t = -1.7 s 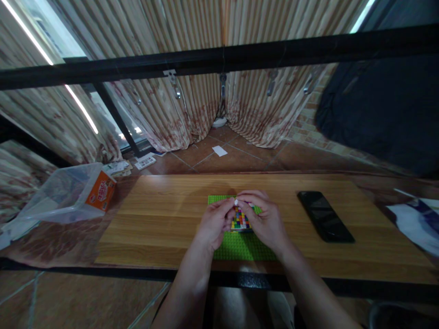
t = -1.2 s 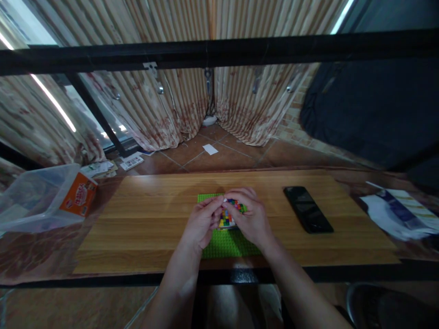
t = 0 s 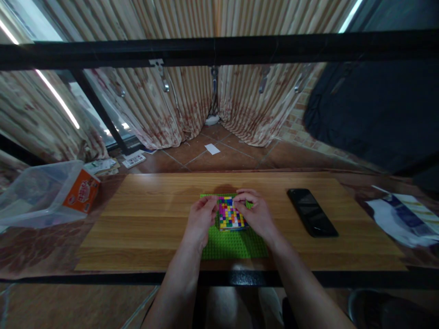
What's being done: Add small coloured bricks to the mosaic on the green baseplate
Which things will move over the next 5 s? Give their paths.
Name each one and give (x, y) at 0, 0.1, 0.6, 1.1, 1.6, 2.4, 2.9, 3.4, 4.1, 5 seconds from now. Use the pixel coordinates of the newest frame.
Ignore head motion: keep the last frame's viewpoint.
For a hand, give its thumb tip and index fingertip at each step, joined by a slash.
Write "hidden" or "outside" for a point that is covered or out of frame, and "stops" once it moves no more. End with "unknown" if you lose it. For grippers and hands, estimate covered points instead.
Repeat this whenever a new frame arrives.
left hand: (221, 196)/(220, 201) (221, 196)/(219, 202) (214, 198)/(217, 197) (215, 201)/(219, 197) (210, 192)/(222, 193) (209, 196)/(213, 195) (212, 197)/(214, 196) (212, 197)/(215, 196) (212, 197)/(215, 196) (205, 193)/(217, 195)
right hand: (236, 202)/(233, 203) (235, 202)/(233, 202) (233, 203)/(233, 200) (234, 201)/(234, 198) (226, 206)/(217, 205) (240, 195)/(236, 196) (234, 204)/(230, 204) (232, 203)/(230, 202) (232, 202)/(230, 200) (234, 200)/(230, 198)

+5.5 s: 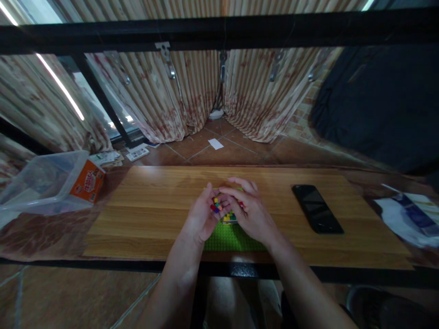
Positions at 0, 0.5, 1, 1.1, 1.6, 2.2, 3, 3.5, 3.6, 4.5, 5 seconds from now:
handful of small coloured bricks: (215, 206) (215, 204) (206, 201) (205, 201) (204, 200) (204, 199) (201, 198) (200, 197) (200, 198) (210, 196) (212, 198)
left hand: (211, 183)/(224, 190) (217, 186)/(222, 189) (211, 191)/(215, 186) (211, 191)/(214, 185) (209, 191)/(214, 184) (208, 190)/(213, 184) (202, 188)/(207, 184) (203, 191)/(203, 185) (203, 191)/(203, 185) (212, 177)/(219, 185) (230, 180)/(233, 197)
right hand: (231, 199)/(218, 192) (226, 199)/(217, 195) (307, 185)/(321, 184) (307, 193)/(329, 195) (296, 201)/(325, 200) (297, 201)/(323, 200) (319, 207)/(322, 208) (321, 204)/(328, 203) (332, 196)/(342, 199) (257, 197)/(248, 196) (242, 199)/(233, 196)

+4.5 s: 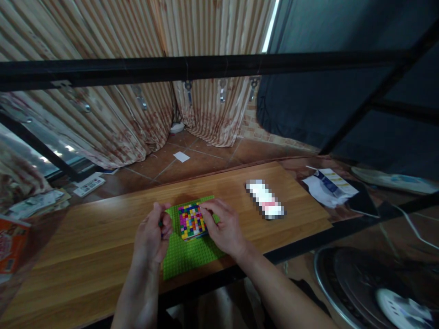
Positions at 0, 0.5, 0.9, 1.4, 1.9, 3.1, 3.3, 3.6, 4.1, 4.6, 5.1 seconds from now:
left hand: (160, 202)/(170, 207) (175, 201)/(183, 216) (179, 203)/(186, 211) (173, 211)/(181, 209) (174, 212)/(179, 209) (175, 210)/(178, 211) (175, 209)/(178, 212) (172, 208)/(176, 214) (176, 210)/(176, 216) (179, 212)/(176, 216) (184, 215)/(179, 216)
right hand: (203, 211)/(196, 212) (189, 217)/(181, 217) (192, 216)/(184, 217) (196, 213)/(188, 215) (196, 213)/(189, 215) (202, 207)/(199, 206) stops

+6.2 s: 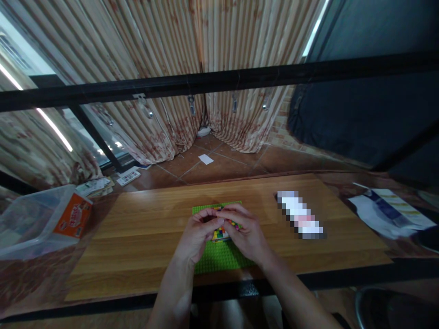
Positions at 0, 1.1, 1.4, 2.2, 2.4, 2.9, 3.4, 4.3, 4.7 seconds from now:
small yellow brick: hidden (244, 195) (248, 196) (247, 197) (246, 197) (244, 197) (244, 197) (237, 200) (233, 208)
left hand: (226, 218)/(221, 217) (199, 211)/(198, 203) (200, 208)/(200, 204) (202, 202)/(203, 206) (203, 202)/(203, 205) (202, 203)/(204, 205) (201, 204)/(204, 205) (201, 205)/(205, 204) (197, 209)/(200, 206)
right hand: (222, 221)/(213, 215) (244, 198)/(243, 198) (247, 198)/(247, 197) (246, 199)/(245, 196) (246, 198)/(245, 196) (244, 198)/(244, 196) (242, 198)/(243, 197) (237, 202)/(236, 200) (232, 210)/(232, 207)

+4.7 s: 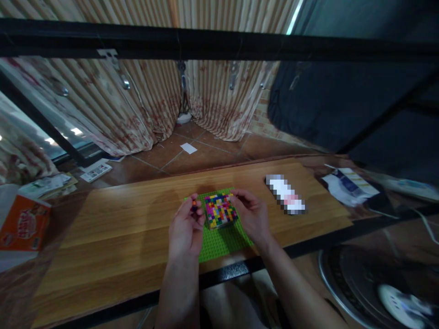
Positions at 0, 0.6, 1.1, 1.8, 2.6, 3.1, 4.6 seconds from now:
handful of small coloured bricks: (194, 208) (194, 226) (175, 218) (182, 214) (190, 204) (189, 200) (193, 206)
small yellow brick: (231, 195) (242, 204) (235, 204) (229, 181) hidden hidden hidden
left hand: (192, 200)/(196, 197) (193, 215)/(196, 214) (177, 209)/(180, 206) (181, 203)/(183, 201) (187, 198)/(189, 194) (196, 195)/(193, 194) (192, 199)/(193, 195)
right hand: (231, 197)/(229, 194) (243, 208)/(237, 206) (237, 208)/(231, 205) (230, 184)/(228, 182) (219, 199)/(216, 198) stops

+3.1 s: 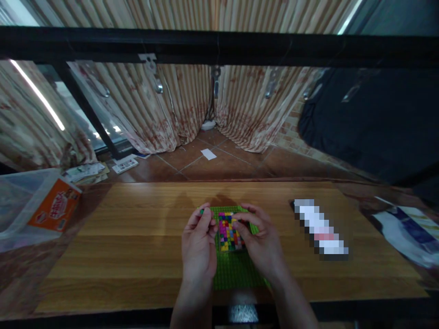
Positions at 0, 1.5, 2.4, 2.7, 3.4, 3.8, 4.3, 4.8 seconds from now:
handful of small coloured bricks: (202, 213) (206, 221) (206, 221) (206, 221) hidden hidden hidden hidden
left hand: (211, 210)/(208, 207) (206, 213)/(207, 208) (202, 214)/(205, 208) (202, 213)/(206, 207) (232, 215)/(227, 226) (234, 216)/(231, 227) stops

